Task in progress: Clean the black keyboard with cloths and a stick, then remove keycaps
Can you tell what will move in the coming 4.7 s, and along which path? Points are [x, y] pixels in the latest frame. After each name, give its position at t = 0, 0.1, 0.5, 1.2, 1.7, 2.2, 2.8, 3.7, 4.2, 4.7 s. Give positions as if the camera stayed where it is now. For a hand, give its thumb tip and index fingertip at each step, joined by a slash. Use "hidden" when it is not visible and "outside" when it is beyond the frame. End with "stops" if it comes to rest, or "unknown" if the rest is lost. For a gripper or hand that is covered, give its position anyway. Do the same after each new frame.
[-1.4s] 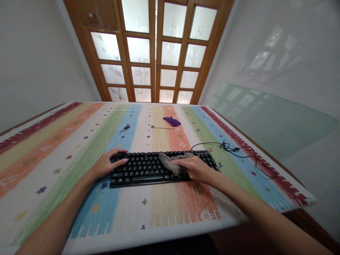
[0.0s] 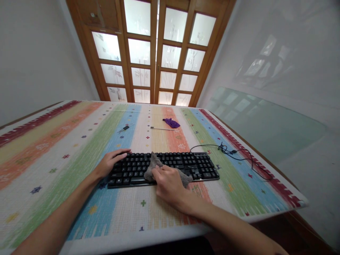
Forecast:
gray cloth: [160, 171] [154, 170] [135, 171] [124, 176] [138, 175] [164, 173] [178, 171] [172, 172] [172, 161] [180, 171]
left hand: [128, 154]/[132, 152] [128, 153]/[132, 152] [124, 150]/[132, 153] [119, 148]/[132, 154] [119, 149]/[132, 154] [120, 150]/[131, 154] [129, 161]/[132, 155] [155, 186]/[157, 159] [155, 186]/[156, 160] [154, 183]/[156, 159]
right hand: [160, 182]/[155, 180] [153, 182]/[149, 180] [132, 184]/[128, 181] [111, 188]/[111, 188] [130, 188]/[127, 183] [158, 184]/[155, 182] [180, 181]/[170, 177] [174, 182]/[165, 177] [180, 169]/[171, 162] [181, 180]/[172, 173]

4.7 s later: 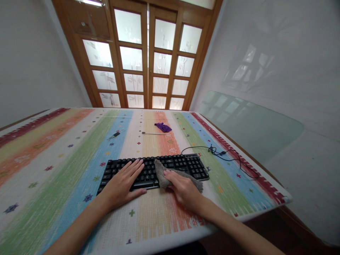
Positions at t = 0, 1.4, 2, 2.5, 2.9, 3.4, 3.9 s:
gray cloth: [170, 176] [194, 173] [190, 156] [193, 167] [199, 174] [197, 155] [202, 166]
right hand: [171, 185]/[162, 178] [201, 181]/[191, 174] [196, 163]/[189, 159] [201, 174]/[192, 168] [207, 179]/[198, 175] [202, 162]/[196, 157] [212, 180]/[200, 171]

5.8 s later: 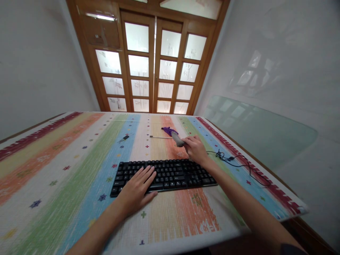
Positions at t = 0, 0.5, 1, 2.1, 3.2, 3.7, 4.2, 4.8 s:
black keyboard: [165, 176] [165, 176] [165, 176] [174, 178] [223, 150] [221, 154] [221, 156] [222, 158]
gray cloth: [178, 140] [161, 129] [162, 135] [170, 138] stops
left hand: [156, 192]/[158, 174] [156, 192]/[160, 177] [156, 192]/[161, 182] [157, 197]/[164, 195] [155, 195]/[163, 193] [155, 193]/[162, 192] [151, 184]/[156, 175] [154, 176]/[154, 164]
right hand: [184, 143]/[179, 143] [166, 132]/[163, 133] [166, 142]/[164, 140] [190, 196]/[184, 169] [217, 161]/[232, 154] [213, 160]/[228, 155] [209, 159]/[217, 150] [181, 176]/[177, 165]

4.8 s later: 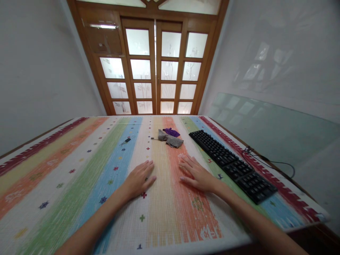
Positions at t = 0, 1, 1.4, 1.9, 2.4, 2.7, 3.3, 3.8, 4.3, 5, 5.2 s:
gray cloth: [171, 139] [171, 139] [171, 139] [171, 139] [171, 139] [171, 139] [171, 139] [171, 139] [168, 138] [132, 164] [110, 185]
left hand: [154, 178]/[155, 166] [154, 179]/[156, 167] [154, 179]/[156, 167] [154, 179]/[156, 167] [154, 179]/[155, 167] [154, 179]/[156, 167] [154, 179]/[155, 167] [154, 180]/[156, 168] [154, 180]/[156, 171] [164, 193]/[159, 199] [167, 201]/[162, 206]
right hand: [181, 179]/[178, 167] [179, 182]/[176, 168] [179, 182]/[176, 168] [180, 182]/[176, 168] [179, 181]/[176, 168] [179, 181]/[176, 168] [179, 181]/[176, 168] [180, 163]/[177, 155] [177, 144]/[177, 143] [145, 152]/[144, 155] [121, 168]/[117, 170]

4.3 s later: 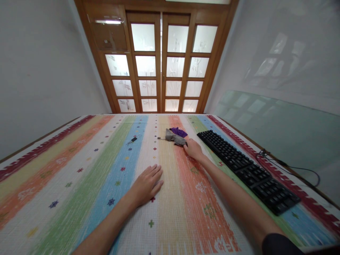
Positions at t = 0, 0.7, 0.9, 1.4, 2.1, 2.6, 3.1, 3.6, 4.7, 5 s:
gray cloth: [176, 138] [141, 168] [120, 193] [143, 144] [154, 146] [173, 135] [174, 137] [155, 138] [169, 130] [170, 132]
left hand: [162, 183]/[164, 173] [174, 198]/[168, 204] [178, 207]/[171, 211] [178, 207]/[170, 212] [177, 206]/[169, 212] [176, 205]/[169, 210] [175, 203]/[168, 209] [177, 206]/[169, 212] [175, 203]/[168, 209] [174, 202]/[168, 207]
right hand: [185, 144]/[184, 144] [155, 155]/[154, 158] [130, 172]/[126, 175] [152, 152]/[152, 153] [166, 147]/[164, 149] [183, 131]/[179, 131] [175, 135]/[176, 134] [157, 138]/[154, 138] [177, 136]/[176, 131] [175, 138]/[177, 135]

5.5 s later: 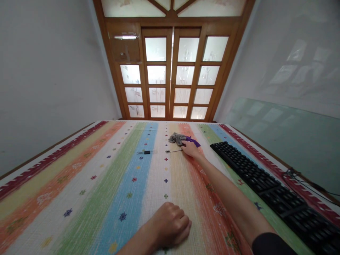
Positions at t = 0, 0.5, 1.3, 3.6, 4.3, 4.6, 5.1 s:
left hand: [189, 223]/[181, 228] [188, 219]/[181, 225] [183, 208]/[176, 215] [177, 202]/[176, 201] [178, 203]/[176, 204] stops
right hand: [183, 146]/[181, 145] [185, 147]/[185, 147] [178, 153]/[177, 153] unknown

